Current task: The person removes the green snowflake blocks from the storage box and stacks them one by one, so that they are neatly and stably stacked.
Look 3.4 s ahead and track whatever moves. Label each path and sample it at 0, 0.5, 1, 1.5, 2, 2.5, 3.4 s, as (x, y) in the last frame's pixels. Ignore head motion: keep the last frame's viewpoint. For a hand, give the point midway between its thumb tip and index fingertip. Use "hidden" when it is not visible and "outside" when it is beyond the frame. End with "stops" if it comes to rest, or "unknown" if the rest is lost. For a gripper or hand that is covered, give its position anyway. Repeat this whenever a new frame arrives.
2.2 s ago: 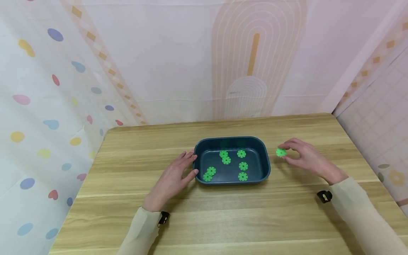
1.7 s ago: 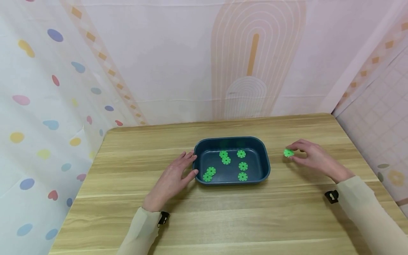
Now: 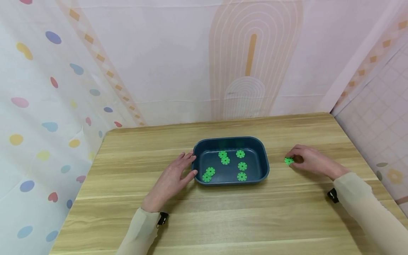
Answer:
right hand: (277, 162) (277, 161) (280, 158) (280, 153) (265, 155) (237, 163) (211, 156)

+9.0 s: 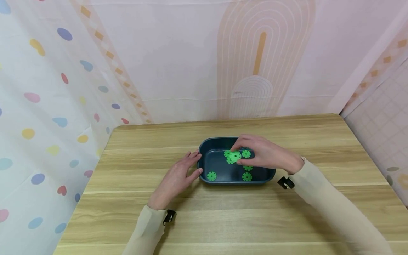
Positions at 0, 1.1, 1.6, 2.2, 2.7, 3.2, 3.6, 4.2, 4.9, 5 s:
green snowflake block: (235, 157) (255, 153) (267, 150) (285, 151) (296, 154) (297, 159) (296, 161) stops
right hand: (225, 158) (244, 155) (256, 152) (273, 152) (284, 156) (286, 160) (286, 162) stops

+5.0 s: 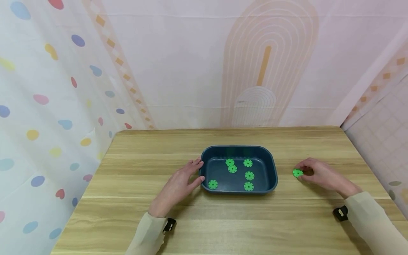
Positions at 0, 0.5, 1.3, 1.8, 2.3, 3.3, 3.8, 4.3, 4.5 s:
right hand: (286, 173) (286, 173) (285, 174) (285, 173) (289, 166) (267, 164) (243, 171) (219, 175) (214, 176)

